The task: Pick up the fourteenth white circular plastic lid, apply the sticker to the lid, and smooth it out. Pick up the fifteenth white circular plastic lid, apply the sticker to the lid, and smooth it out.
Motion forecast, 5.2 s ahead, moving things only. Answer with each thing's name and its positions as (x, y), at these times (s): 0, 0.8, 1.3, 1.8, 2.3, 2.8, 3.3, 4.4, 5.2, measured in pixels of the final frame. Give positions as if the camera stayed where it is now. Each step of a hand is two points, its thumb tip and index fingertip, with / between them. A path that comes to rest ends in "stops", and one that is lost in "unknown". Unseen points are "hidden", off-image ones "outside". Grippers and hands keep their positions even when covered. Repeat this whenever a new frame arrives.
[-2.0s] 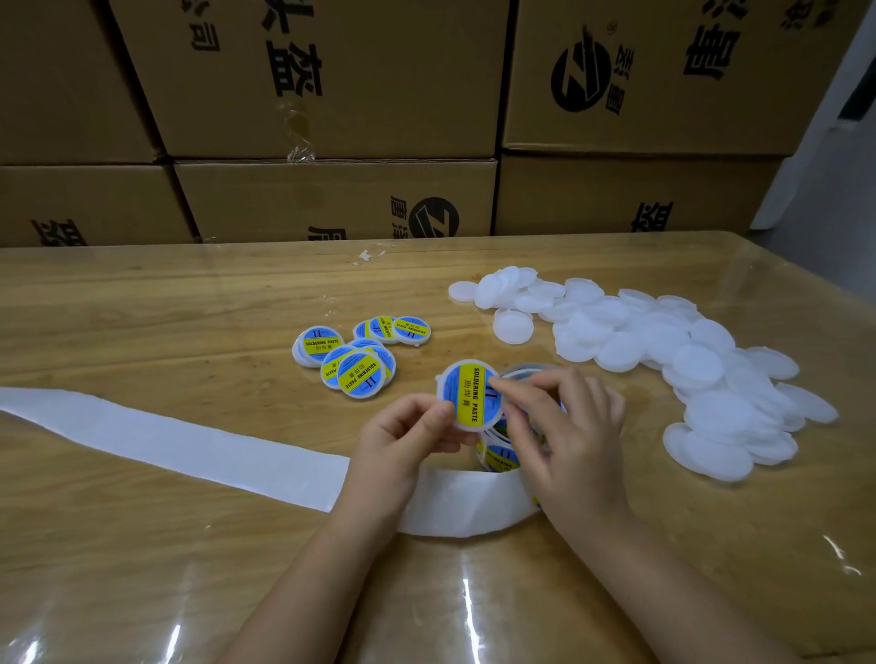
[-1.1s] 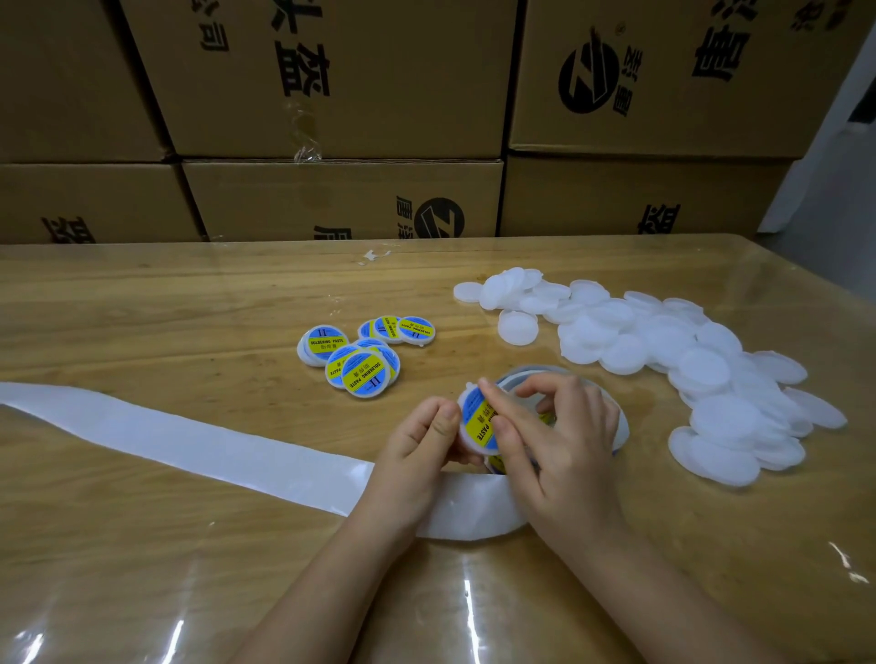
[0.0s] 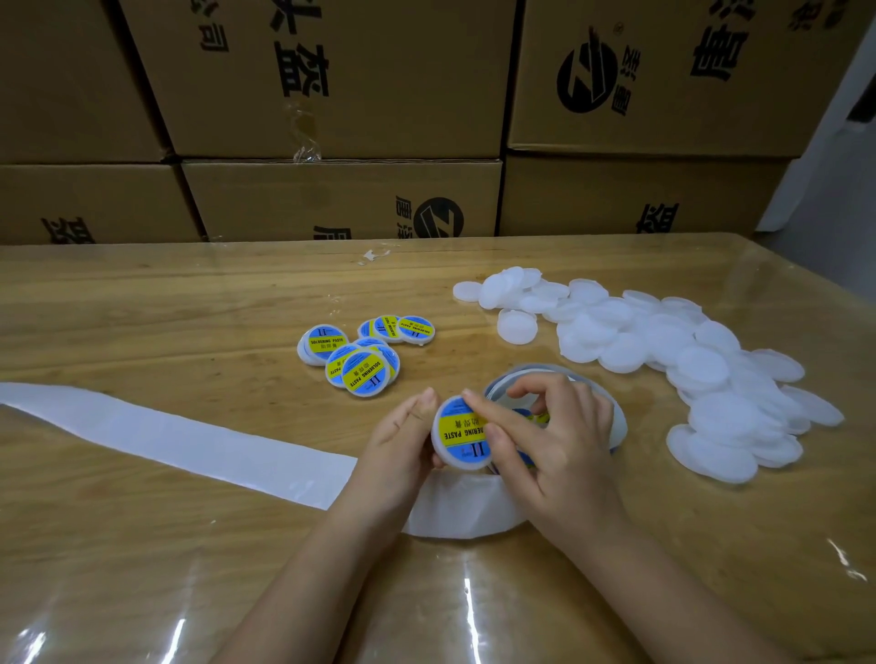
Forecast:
white round plastic lid: (464, 433) (464, 424) (467, 423) (452, 421) (476, 430) (471, 422) (481, 435) (349, 372) (346, 376)
roll of stickers with backing strip: (550, 413) (550, 413) (550, 413) (550, 413) (550, 413) (550, 413) (550, 413) (530, 419) (542, 425)
left hand: (441, 387)/(459, 434) (433, 389)/(445, 438) (435, 393)/(454, 429) (424, 384)/(441, 419) (470, 416)/(478, 400) (463, 409)/(473, 389) (477, 420)/(492, 399) (386, 418)/(383, 409) (473, 448)/(475, 443)
right hand: (493, 412)/(470, 381) (468, 435)/(439, 406) (471, 433)/(441, 401) (486, 420)/(470, 386) (492, 409)/(486, 383) (487, 418)/(478, 379) (507, 407)/(492, 399) (576, 381)/(544, 367) (604, 399)/(607, 360)

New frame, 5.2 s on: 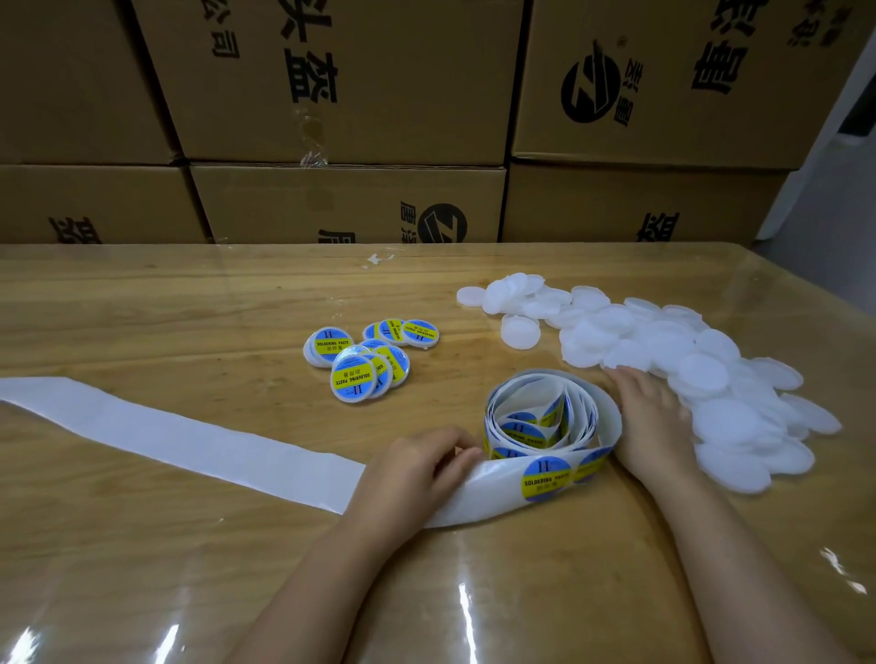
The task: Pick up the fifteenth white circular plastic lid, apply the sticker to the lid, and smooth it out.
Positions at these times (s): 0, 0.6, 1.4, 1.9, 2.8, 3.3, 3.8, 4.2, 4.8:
white round plastic lid: hidden hidden (664, 380) (591, 319) (450, 401) (447, 408) (432, 410) (426, 408) (464, 422)
roll of stickers with backing strip: (549, 427) (545, 428) (544, 429) (545, 429) (543, 418) (542, 409) (548, 403) (557, 392) (555, 400)
round blue and yellow sticker: (546, 478) (546, 478) (546, 478) (546, 478) (546, 478) (546, 478) (546, 478) (546, 478) (462, 477)
left hand: (478, 451)/(480, 445) (501, 470)/(500, 477) (494, 456)/(491, 474) (473, 430)/(481, 448) (430, 400)/(431, 428) (433, 407)/(435, 423) (421, 401)/(416, 428) (418, 402)/(401, 419) (452, 411)/(448, 434)
right hand: (606, 405)/(609, 366) (626, 392)/(627, 361) (632, 383)/(625, 362) (609, 362)/(590, 337) (504, 435)/(493, 424) (502, 441)/(499, 420) (509, 435)/(515, 431) (493, 452)/(495, 443) (476, 452)/(474, 459)

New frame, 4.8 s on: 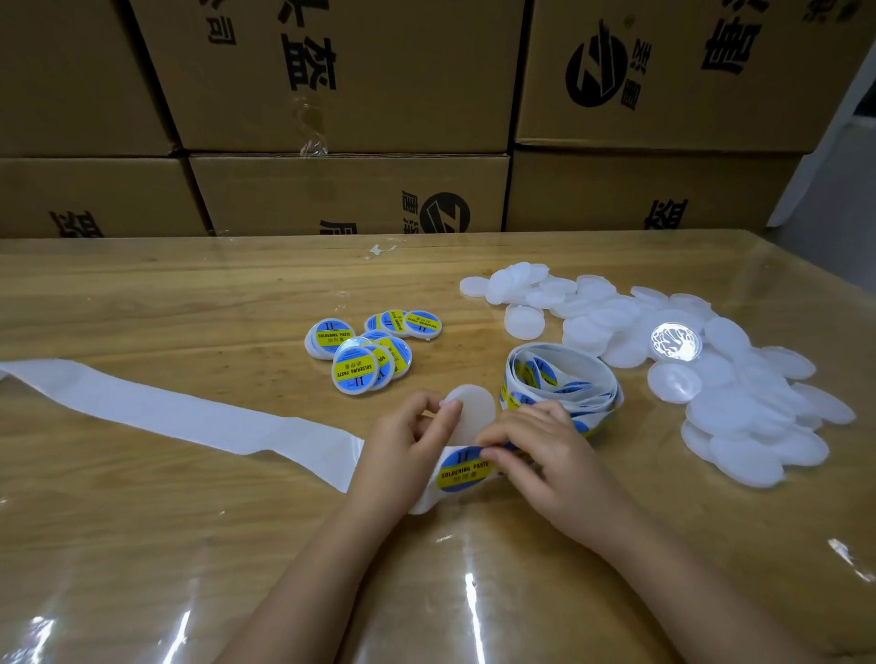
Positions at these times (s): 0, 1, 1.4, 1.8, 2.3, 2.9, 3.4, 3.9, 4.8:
white round plastic lid: (467, 413) (488, 407) (483, 409) (457, 412) (441, 375) (485, 400) (492, 406) (496, 407) (499, 408)
round blue and yellow sticker: (464, 470) (461, 487) (464, 490) (474, 471) (513, 392) (506, 402) stops
left hand: (454, 402)/(451, 426) (478, 410)/(477, 427) (474, 441)/(472, 437) (452, 402)/(446, 427) (423, 383)/(428, 386) (467, 403)/(485, 400) (475, 413)/(491, 404) (481, 412)/(494, 410) (473, 391)/(491, 406)
right hand: (478, 444)/(477, 451) (468, 455)/(462, 451) (462, 448)/(444, 448) (481, 429)/(472, 430) (539, 390)/(534, 382) (523, 393)/(521, 389) (518, 398)/(515, 394) (519, 397)/(519, 393) (517, 390)/(500, 377)

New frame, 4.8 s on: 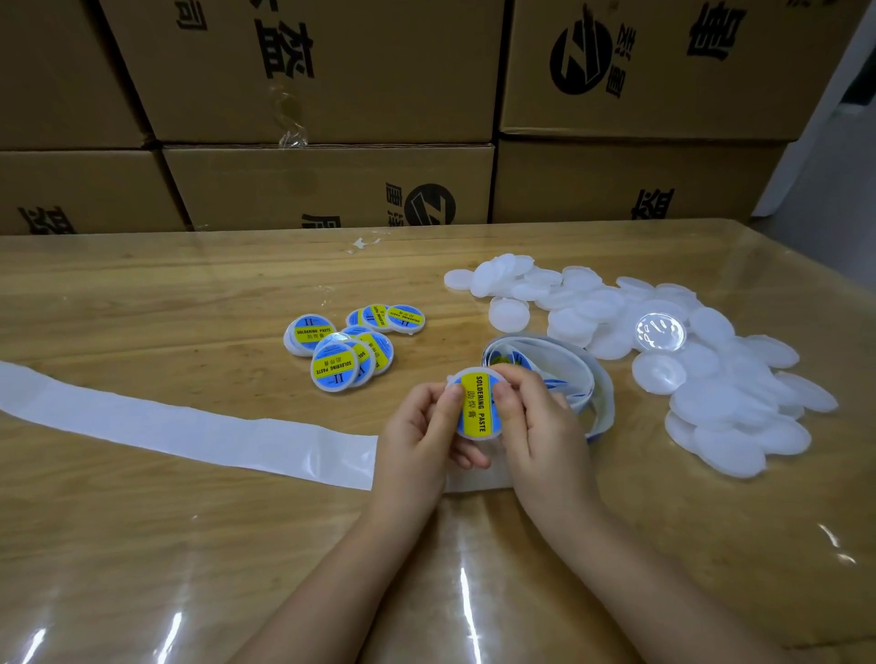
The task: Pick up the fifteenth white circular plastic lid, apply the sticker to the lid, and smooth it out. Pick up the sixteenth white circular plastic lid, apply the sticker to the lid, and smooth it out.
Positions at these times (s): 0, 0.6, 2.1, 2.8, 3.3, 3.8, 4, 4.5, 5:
white round plastic lid: (479, 404) (465, 407) (484, 416) (461, 421) (457, 431) (414, 372) (363, 385) (346, 366) (335, 382)
round blue and yellow sticker: (479, 404) (465, 407) (484, 416) (461, 421) (457, 431) (414, 372) (363, 385) (346, 366) (335, 382)
left hand: (453, 387)/(471, 402) (440, 372)/(457, 410) (495, 419)/(497, 386) (447, 380)/(469, 396) (439, 388)/(464, 404) (400, 385)/(395, 356) (349, 390)/(339, 364) (396, 406)/(392, 398) (483, 447)/(483, 441)
right hand: (496, 385)/(480, 371) (490, 391)/(468, 386) (505, 382)/(506, 393) (484, 403)/(489, 411) (444, 442)/(447, 404) (492, 405)/(476, 380) (502, 399)/(483, 392) (537, 383)/(512, 379) (580, 354)/(555, 347)

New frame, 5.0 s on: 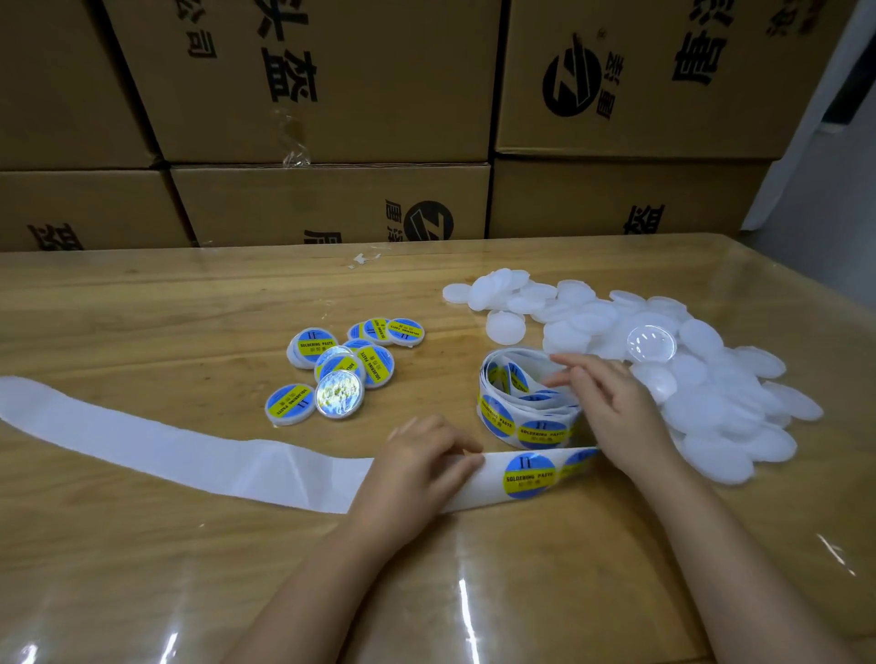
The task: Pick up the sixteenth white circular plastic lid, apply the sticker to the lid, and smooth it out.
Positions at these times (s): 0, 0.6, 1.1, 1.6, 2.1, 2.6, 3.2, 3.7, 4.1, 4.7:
white round plastic lid: (654, 382) (654, 382) (654, 382) (647, 375) (636, 377) (626, 375) (627, 357) (439, 434) (414, 407) (443, 421)
roll of stickers with backing strip: (534, 398) (528, 395) (548, 380) (551, 381) (551, 380) (548, 379) (548, 380) (547, 379) (545, 379) (536, 386)
round blue and yellow sticker: (528, 475) (528, 475) (528, 475) (528, 475) (528, 475) (528, 475) (528, 475) (528, 475) (528, 475) (422, 493)
left hand: (481, 455)/(481, 450) (403, 428)/(418, 432) (393, 432)/(409, 438) (423, 432)/(437, 428) (424, 432)/(435, 429) (425, 432)/(435, 432) (426, 428)/(434, 430) (420, 407)/(422, 430) (386, 389)/(396, 408) (430, 404)/(427, 423)
right hand: (573, 365)/(549, 358) (535, 414)/(521, 391) (532, 412)/(548, 367) (626, 401)/(626, 381) (626, 396)/(644, 396) (598, 390)/(608, 390) (619, 360)/(620, 338) (443, 462)/(432, 435) (455, 450)/(443, 388) (436, 461)/(422, 449)

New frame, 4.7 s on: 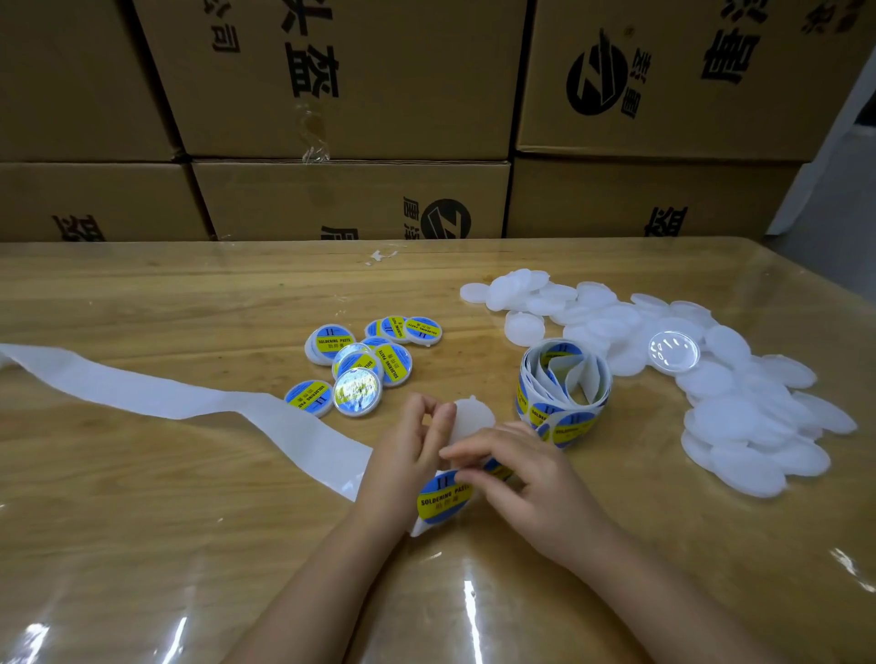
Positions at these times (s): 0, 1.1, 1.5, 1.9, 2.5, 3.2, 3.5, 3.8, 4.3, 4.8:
white round plastic lid: (468, 423) (467, 397) (480, 410) (486, 413) (488, 414) (499, 426) (497, 419) (508, 439) (513, 453) (503, 426)
round blue and yellow sticker: (443, 496) (500, 398) (495, 407) (491, 413) (493, 415) (503, 426) (500, 417) (509, 439) (513, 453) (504, 426)
left hand: (451, 405)/(448, 424) (452, 407)/(455, 429) (466, 416)/(479, 413) (468, 420)/(483, 417) (475, 423)/(486, 416) (484, 427)/(492, 443) (474, 423)/(485, 433) (487, 432)/(497, 449) (493, 438)/(497, 460) (477, 425)/(492, 434)
right hand: (457, 464)/(444, 451) (531, 396)/(523, 390) (515, 402)/(513, 398) (512, 406)/(512, 405) (513, 408)/(513, 407) (503, 406)/(523, 388) (484, 428)/(503, 391) (513, 400)/(519, 416) (501, 414)/(526, 426) (486, 427)/(492, 397)

